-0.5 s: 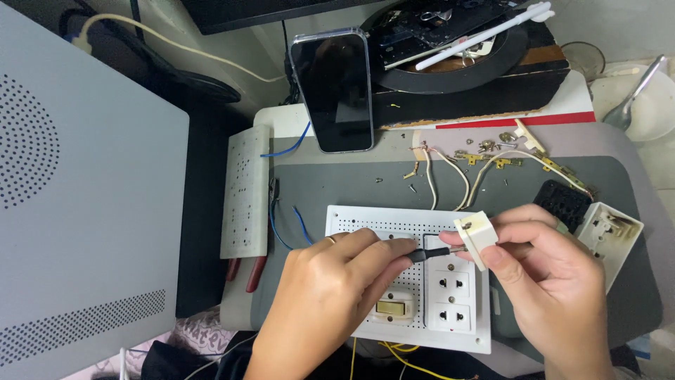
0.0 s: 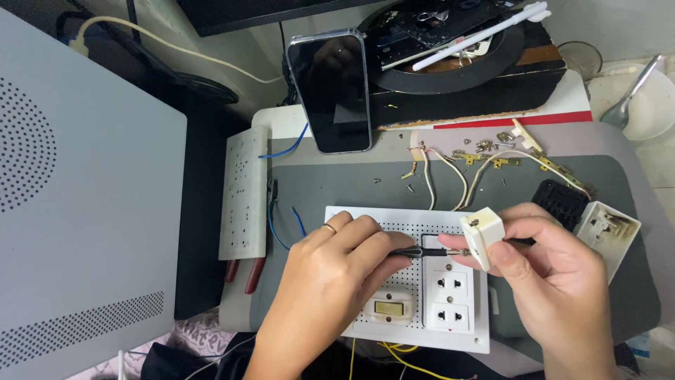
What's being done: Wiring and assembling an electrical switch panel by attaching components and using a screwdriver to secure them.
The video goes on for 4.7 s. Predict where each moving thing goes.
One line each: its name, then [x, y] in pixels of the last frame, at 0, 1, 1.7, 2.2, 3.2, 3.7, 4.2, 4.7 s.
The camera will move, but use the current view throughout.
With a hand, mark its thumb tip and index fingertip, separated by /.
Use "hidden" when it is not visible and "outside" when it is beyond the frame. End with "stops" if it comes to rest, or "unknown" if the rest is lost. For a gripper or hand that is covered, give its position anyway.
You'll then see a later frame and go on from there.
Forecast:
small black screwdriver: [418, 252] [417, 245] [425, 246] [434, 250] [429, 256] [436, 253] [429, 252] [425, 254]
left hand: [408, 256]/[404, 244] [403, 249]/[403, 235] [414, 254]/[410, 239] [401, 260]/[423, 249] [422, 274]/[418, 252] [419, 271]/[419, 255] [418, 268]/[415, 252] [417, 269]/[419, 243]
right hand: [495, 241]/[485, 248] [506, 237]/[479, 216] [499, 242]/[482, 231] [493, 241]/[483, 243] [491, 242]/[477, 242] [491, 241]/[478, 244] [488, 240]/[479, 245] [486, 241]/[476, 238]

